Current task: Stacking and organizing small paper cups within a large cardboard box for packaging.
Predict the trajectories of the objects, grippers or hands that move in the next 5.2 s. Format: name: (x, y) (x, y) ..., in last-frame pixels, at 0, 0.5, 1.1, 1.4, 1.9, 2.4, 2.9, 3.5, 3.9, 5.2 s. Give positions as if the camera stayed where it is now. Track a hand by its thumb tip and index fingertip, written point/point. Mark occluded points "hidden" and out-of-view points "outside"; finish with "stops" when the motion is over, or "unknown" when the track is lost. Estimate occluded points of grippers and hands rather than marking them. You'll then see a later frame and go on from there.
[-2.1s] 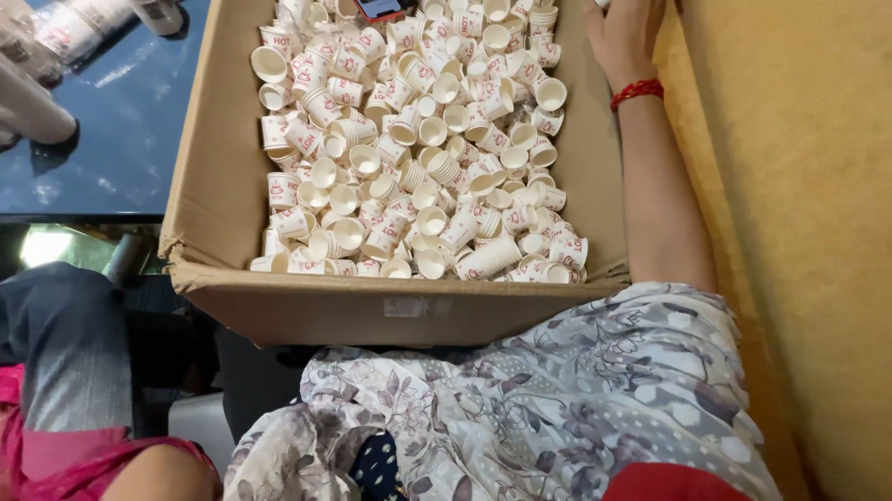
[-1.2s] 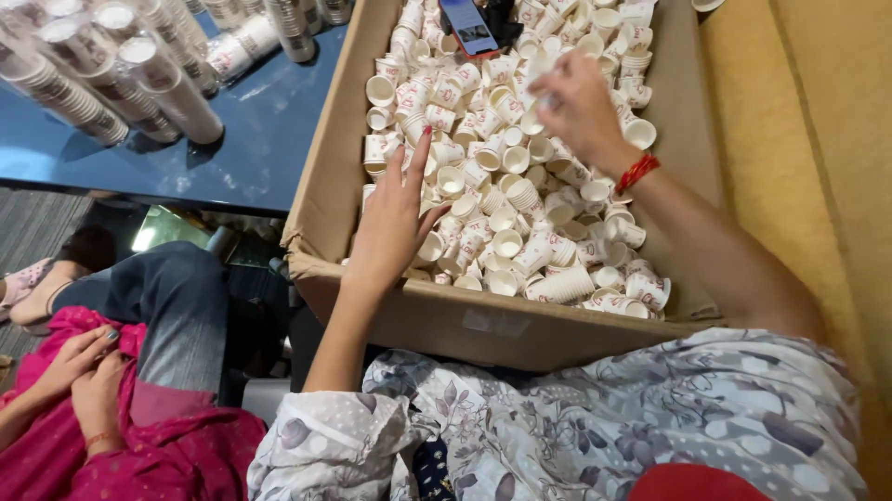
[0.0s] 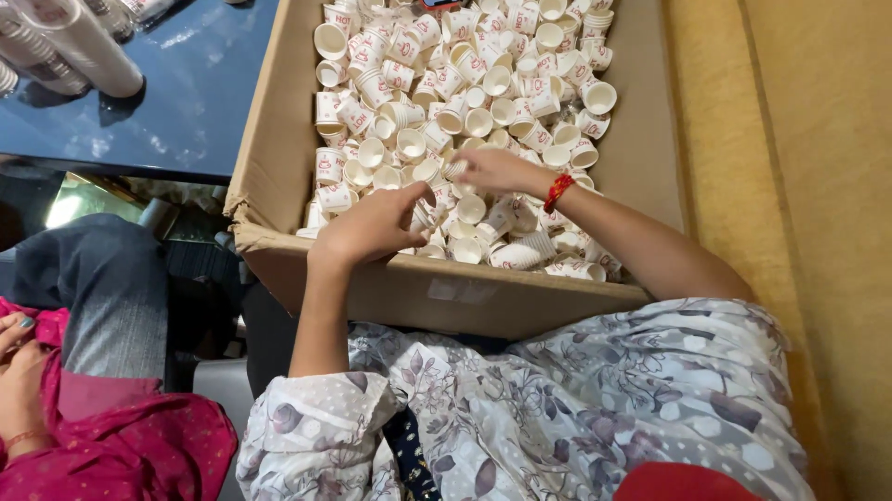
tall stack of white paper cups: (420, 216) (419, 212) (409, 192) (407, 190) (414, 197) (418, 210) (414, 195) (427, 205) (425, 206) (408, 184)
white paper cup with red print: (457, 170) (461, 160) (446, 213) (434, 156) hidden hidden hidden hidden hidden hidden
left hand: (423, 242)/(427, 196) (422, 230)/(415, 184) (417, 213)/(413, 172) (416, 215)/(399, 154) (423, 225)/(417, 161) (421, 241)/(410, 185) (418, 228)/(400, 147) (424, 238)/(427, 168) (420, 236)/(419, 176) (412, 215)/(391, 139)
right hand: (456, 185)/(449, 164) (445, 175)/(445, 165) (437, 250)/(421, 232) (428, 138)/(413, 135) (440, 175)/(432, 175) (449, 224)/(449, 199) (432, 130)/(426, 157) (468, 213)/(466, 172) (470, 227)/(478, 203) (439, 125)/(431, 105)

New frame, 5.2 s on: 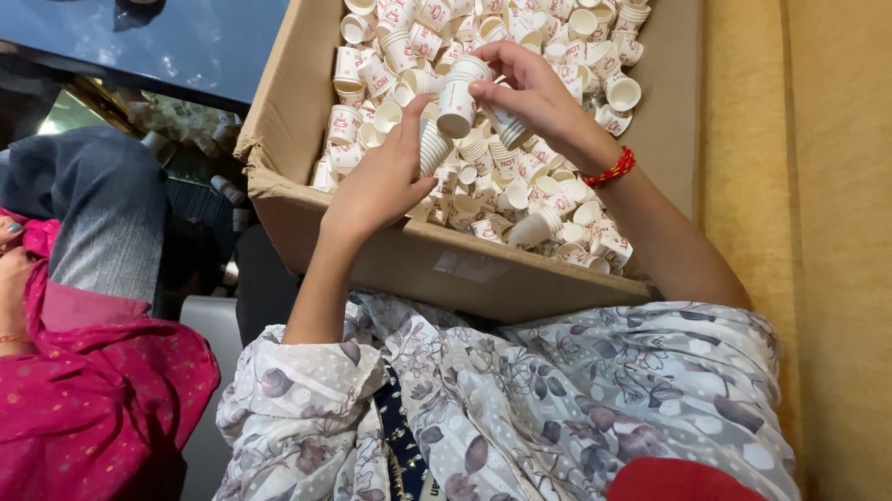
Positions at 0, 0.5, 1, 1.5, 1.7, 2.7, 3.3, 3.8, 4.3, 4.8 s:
tall stack of white paper cups: (432, 146) (441, 142) (448, 156) (454, 159) (460, 165) (459, 180) (445, 144) (439, 141) (448, 134) (445, 130)
short stack of white paper cups: (461, 97) (456, 120) hidden hidden hidden hidden hidden hidden hidden hidden
short stack of white paper cups: (507, 122) (488, 161) (503, 146) (502, 154) (513, 167) (522, 179) (527, 131) (482, 113) (469, 119) hidden
left hand: (432, 180)/(421, 95) (434, 183)/(446, 86) (421, 194)/(464, 107) (419, 192)/(473, 121) (421, 196)/(478, 132) (420, 201)/(492, 155) (428, 182)/(457, 103) (426, 180)/(445, 100) (428, 180)/(437, 110) (424, 178)/(431, 104)
right hand: (475, 87)/(468, 64) (452, 133)/(453, 138) (472, 77)/(454, 97) (475, 80)/(468, 99) (474, 95)/(471, 104) (466, 108)/(444, 124) (510, 53)/(467, 105) (470, 109)/(451, 87) (476, 92)/(441, 134) (465, 205)/(465, 162)

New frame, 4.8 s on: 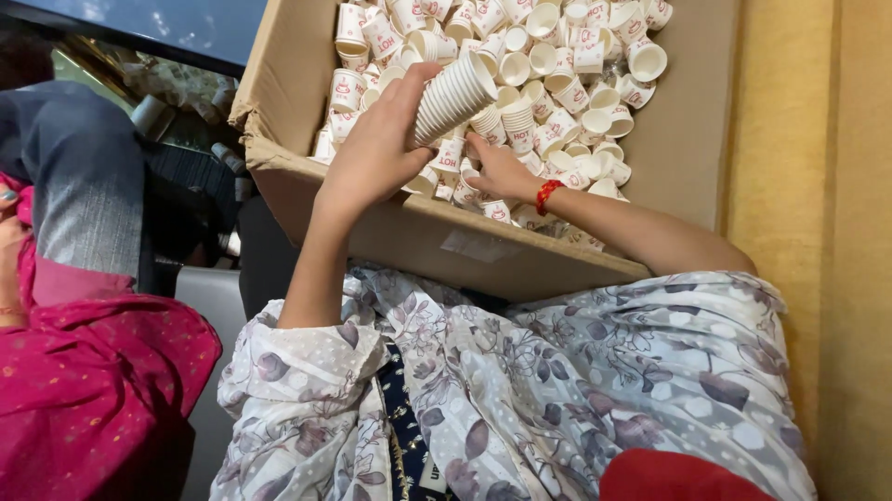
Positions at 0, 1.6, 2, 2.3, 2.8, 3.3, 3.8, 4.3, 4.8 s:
tall stack of white paper cups: (452, 99) (459, 86) (457, 85) (457, 90) (449, 87) (425, 101) (418, 103) (415, 110) (410, 74)
white paper cup with red print: hidden hidden hidden hidden hidden (514, 73) (472, 42) (463, 41) (473, 30)
left hand: (427, 151)/(436, 68) (422, 146)/(431, 64) (420, 143)/(430, 64) (421, 145)/(433, 69) (420, 144)/(426, 66) (397, 152)/(411, 74) (389, 151)/(404, 73) (393, 156)/(401, 73) (412, 144)/(388, 51)
right hand: (470, 180)/(471, 133) (520, 53)/(530, 46) (536, 11)/(541, 33) (523, 32)/(521, 30) (514, 117)/(517, 115) (510, 80)/(520, 78) (506, 18)/(515, 12) (485, 51)/(490, 40) (483, 65)/(469, 9)

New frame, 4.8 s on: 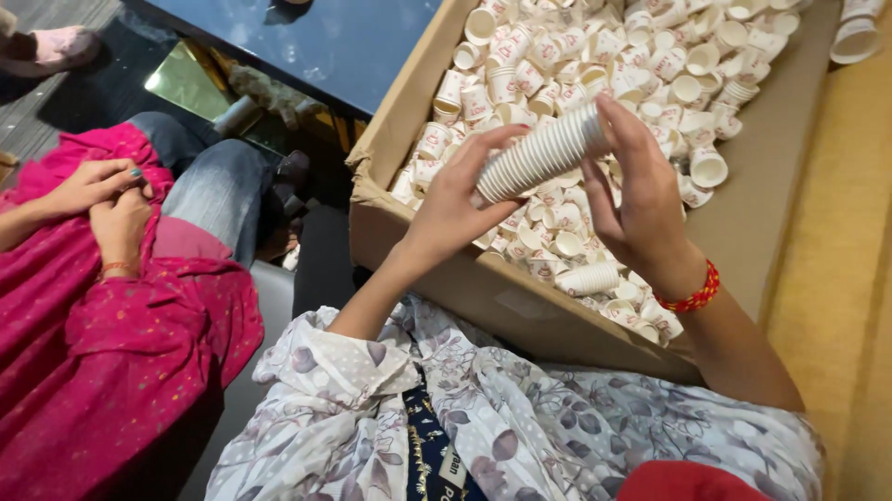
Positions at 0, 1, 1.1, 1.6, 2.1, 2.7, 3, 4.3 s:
tall stack of white paper cups: (541, 153) outside outside outside stops
clear plastic sleeve: hidden hidden hidden outside (363, 153) (411, 256) (453, 224) outside
left hand: (515, 204)/(519, 129) (339, 3)/outside outside (219, 56)/(233, 40) (341, 162)/(309, 92) (367, 174)/(391, 178) (397, 194)/(393, 188) (284, 2)/(286, 16)
right hand: (598, 156)/(601, 114) outside outside (442, 31)/(441, 23) (401, 194)/(398, 126) (412, 164)/(400, 172) (434, 152)/(423, 153) (353, 23)/(363, 36)

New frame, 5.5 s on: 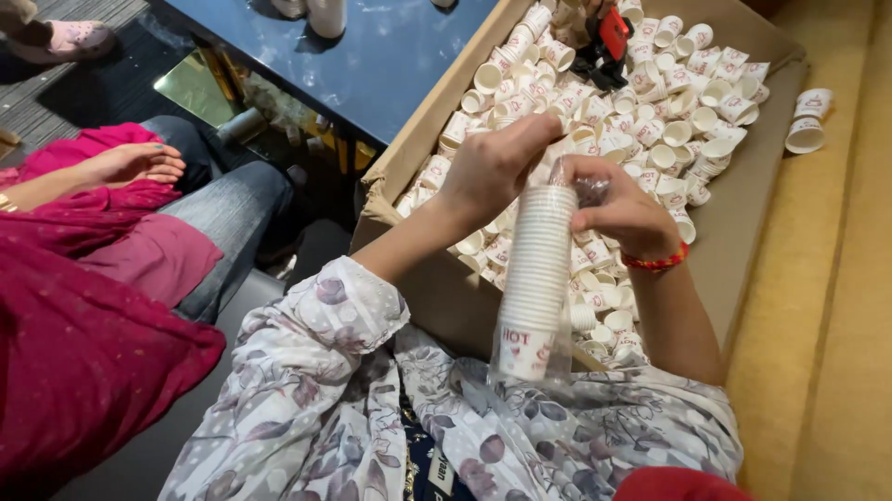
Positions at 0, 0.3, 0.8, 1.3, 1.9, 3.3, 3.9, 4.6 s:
tall stack of white paper cups: (537, 281) (541, 177) (538, 179) (532, 168) (549, 153) outside outside outside
clear plastic sleeve: (537, 281) (542, 177) (538, 179) (532, 168) (549, 153) outside outside outside
left hand: (547, 149)/(550, 133) (553, 165)/(551, 117) (546, 203)/(541, 172) (541, 204)/(533, 143) (523, 192)/(520, 138) (335, 2)/outside (416, 113)/(378, 64) (507, 230)/(502, 160)
right hand: (577, 227)/(562, 197) (583, 165)/(576, 159) (544, 165)/(551, 160) (560, 171)/(558, 162) (598, 133)/(585, 137) (454, 289)/(447, 229) (461, 265)/(443, 236) (498, 218)/(506, 177)

